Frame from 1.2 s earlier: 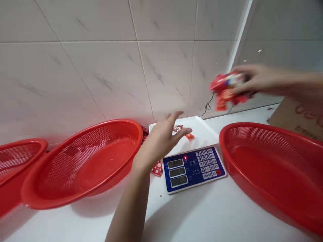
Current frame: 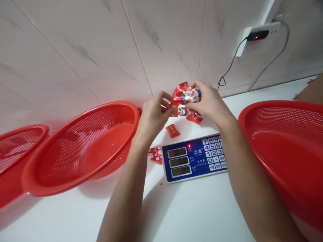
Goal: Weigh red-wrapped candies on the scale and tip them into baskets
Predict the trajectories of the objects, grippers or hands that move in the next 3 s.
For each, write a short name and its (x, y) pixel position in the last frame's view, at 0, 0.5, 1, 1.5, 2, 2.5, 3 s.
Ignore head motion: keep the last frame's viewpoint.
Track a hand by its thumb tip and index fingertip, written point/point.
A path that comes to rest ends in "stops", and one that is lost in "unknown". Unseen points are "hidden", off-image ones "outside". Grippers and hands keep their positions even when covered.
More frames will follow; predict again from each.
handful of red-wrapped candies: (186, 101) (181, 105) (185, 109) (190, 108) (197, 96) (189, 101) (193, 100)
large red and white candy packet: hidden (174, 99) (175, 102) (172, 100) (169, 111) (169, 116) (169, 116)
left hand: (175, 110)/(174, 104) (177, 104)/(174, 101) (172, 104)/(171, 104) (167, 100)/(168, 101) (162, 106)/(159, 104) (174, 102)/(170, 99) (176, 103)/(173, 101)
right hand: (188, 106)/(188, 94) (177, 113)/(176, 99) (176, 114)/(177, 98) (177, 107)/(181, 94) (193, 93)/(192, 87) (181, 94)/(180, 89) (189, 88)/(186, 84)

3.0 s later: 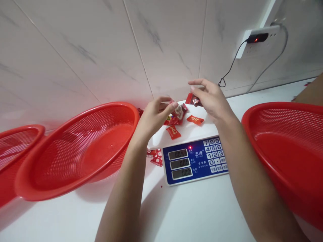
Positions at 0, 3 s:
left hand: (177, 103)/(174, 102) (198, 145)/(194, 106)
right hand: (191, 89)/(187, 85) (249, 132)/(251, 124)

